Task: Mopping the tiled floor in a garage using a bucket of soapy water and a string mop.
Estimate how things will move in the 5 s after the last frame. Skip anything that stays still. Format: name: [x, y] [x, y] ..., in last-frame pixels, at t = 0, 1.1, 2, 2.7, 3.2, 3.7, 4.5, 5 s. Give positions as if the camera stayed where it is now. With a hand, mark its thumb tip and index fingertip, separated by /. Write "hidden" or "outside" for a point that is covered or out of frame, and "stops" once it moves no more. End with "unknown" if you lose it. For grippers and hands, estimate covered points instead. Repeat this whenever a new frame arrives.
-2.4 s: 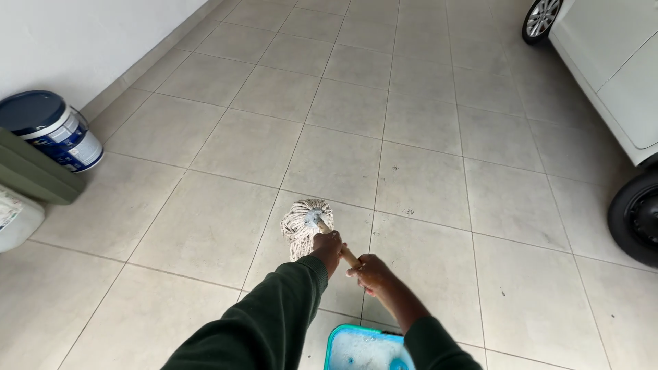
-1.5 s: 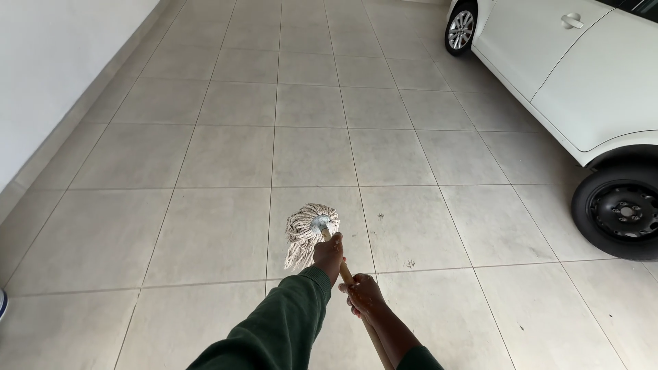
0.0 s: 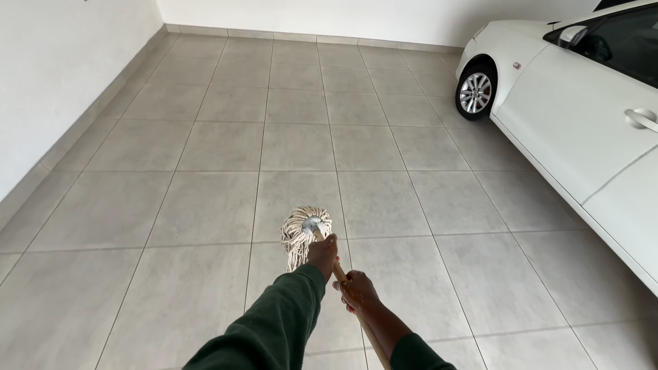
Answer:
string mop with wooden handle: [313, 226] [298, 191] [286, 182] [285, 177] [281, 172] [282, 154] [297, 179] [305, 165]
left hand: [336, 235]/[338, 249] [318, 197]/[323, 201] [306, 190]/[312, 193] [305, 183]/[310, 186] [299, 178]/[305, 182] [293, 166]/[296, 172] [322, 178]/[322, 186] [337, 181]/[334, 174]
right hand: [334, 283]/[341, 288] [320, 235]/[325, 238] [311, 225]/[316, 228] [310, 219]/[316, 221] [307, 213]/[312, 215] [303, 193]/[310, 197] [320, 184]/[317, 191] [333, 161]/[329, 165]

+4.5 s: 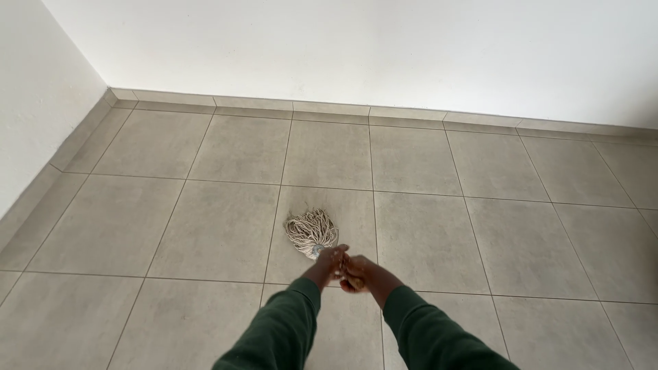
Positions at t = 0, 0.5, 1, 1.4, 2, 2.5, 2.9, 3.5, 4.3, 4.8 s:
string mop with wooden handle: [315, 245] [323, 238] [324, 244] [322, 234] [322, 244] [319, 244] [316, 239] [280, 232] [234, 264] [283, 230]
left hand: [347, 246]/[347, 254] [362, 266]/[361, 252] [360, 260]/[358, 254] [356, 239]/[354, 243] [353, 259]/[350, 257] [354, 262]/[350, 259] [360, 274]/[363, 269] [338, 294]/[337, 292] [303, 289]/[297, 283] [346, 238]/[341, 241]
right hand: [343, 256]/[338, 267] [360, 239]/[356, 239] [345, 244]/[353, 244] [344, 228]/[346, 238] [341, 239]/[351, 253] [347, 239]/[352, 245] [355, 274]/[362, 274] [338, 291]/[347, 297] [307, 288]/[316, 288] [350, 236]/[355, 237]

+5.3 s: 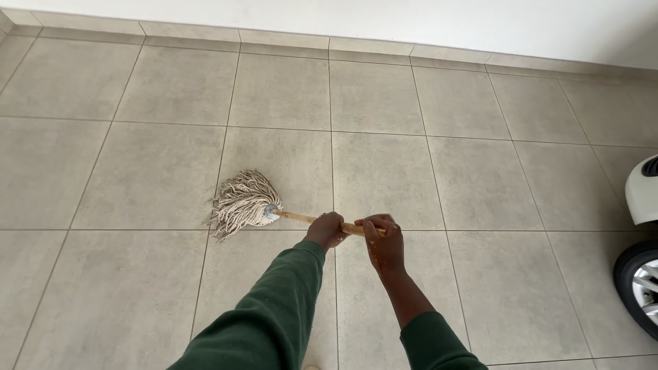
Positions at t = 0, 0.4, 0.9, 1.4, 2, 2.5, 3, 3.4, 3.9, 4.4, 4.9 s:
string mop with wooden handle: [271, 212] [239, 230] [160, 256] [95, 312] [157, 270] [285, 210] [267, 214] [178, 241] [136, 292] [264, 231] [338, 226]
left hand: [347, 234]/[338, 236] [336, 256]/[325, 251] [238, 264]/[233, 264] [188, 297]/[184, 292] [261, 257]/[259, 252] [346, 238]/[348, 234] [324, 260]/[324, 257] [254, 280]/[253, 276] [246, 282]/[237, 290] [347, 242]/[351, 236] [400, 259]/[398, 251]
right hand: [364, 223]/[357, 226] [358, 245]/[347, 247] [240, 259]/[231, 263] [180, 296]/[178, 288] [275, 266]/[282, 262] [352, 256]/[361, 255] [329, 267]/[333, 270] [251, 288]/[257, 294] [255, 299]/[258, 296] [368, 254]/[375, 248] [419, 273]/[427, 270]

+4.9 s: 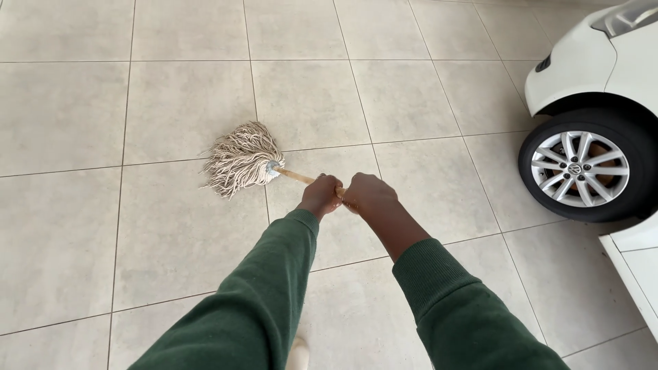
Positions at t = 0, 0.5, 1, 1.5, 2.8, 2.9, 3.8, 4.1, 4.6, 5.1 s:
string mop with wooden handle: [272, 169] [213, 187] [126, 242] [116, 300] [265, 146] [287, 144] [253, 190] [243, 185] [239, 175] [241, 176]
left hand: [340, 198]/[339, 191] [298, 225]/[291, 225] [237, 249]/[229, 245] [201, 245]/[201, 250] [292, 139]/[303, 142] [310, 141]/[322, 146] [344, 173]/[327, 184] [311, 169]/[301, 168] [290, 168]/[287, 171] [289, 167]/[289, 172]
right hand: [351, 202]/[359, 200] [305, 226]/[321, 237] [233, 262]/[252, 258] [134, 279]/[154, 274] [273, 131]/[272, 141] [294, 129]/[293, 144] [350, 136]/[355, 154] [307, 124]/[302, 133] [271, 125]/[273, 144] [273, 123]/[271, 141]

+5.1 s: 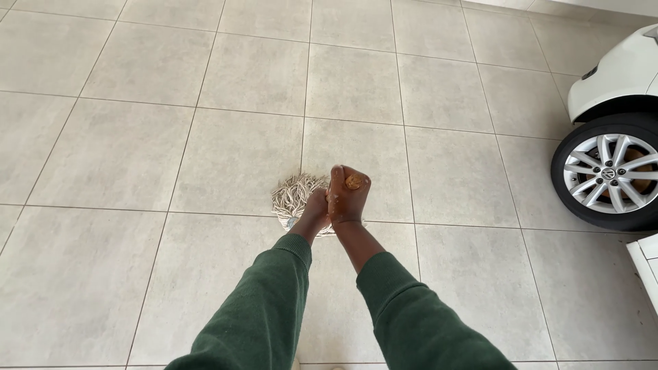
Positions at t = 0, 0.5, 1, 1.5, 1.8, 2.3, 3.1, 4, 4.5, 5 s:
string mop with wooden handle: [295, 210] [298, 205] [291, 209] [312, 219] [356, 197] [391, 184] [362, 220] [248, 267] [200, 299] [245, 294]
left hand: [339, 197]/[338, 202] [333, 189]/[337, 191] [338, 198]/[336, 197] [363, 194]/[355, 201] [386, 180]/[391, 188] [418, 186]/[422, 191] [429, 215]/[413, 217] [319, 227]/[304, 233] [270, 235]/[262, 254] [288, 223]/[288, 236]
right hand: [335, 166]/[332, 185] [333, 162]/[337, 182] [331, 167]/[330, 186] [362, 169]/[362, 190] [398, 169]/[397, 189] [418, 163]/[420, 183] [454, 161]/[448, 165] [318, 192]/[317, 201] [250, 204]/[258, 224] [248, 195]/[264, 220]

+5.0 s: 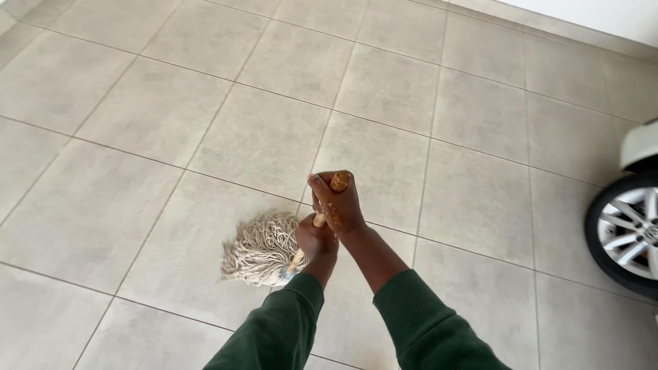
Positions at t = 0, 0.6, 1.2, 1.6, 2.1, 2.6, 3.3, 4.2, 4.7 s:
string mop with wooden handle: [287, 266] [356, 214] [356, 218] [292, 223] [278, 234] [206, 261] [181, 281] [241, 226] [259, 185]
left hand: [328, 211]/[325, 224] [392, 181]/[391, 187] [421, 206]/[406, 213] [359, 202]/[345, 210] [250, 218]/[251, 218] [247, 221]/[256, 227] [232, 241]/[242, 241] [292, 209]/[292, 213] [307, 175]/[310, 177]
right hand: [309, 175]/[321, 200] [379, 149]/[388, 171] [443, 147]/[438, 169] [379, 161]/[380, 178] [217, 185]/[229, 209] [209, 194]/[216, 220] [191, 230]/[196, 253] [268, 168]/[269, 188] [291, 125]/[288, 141]

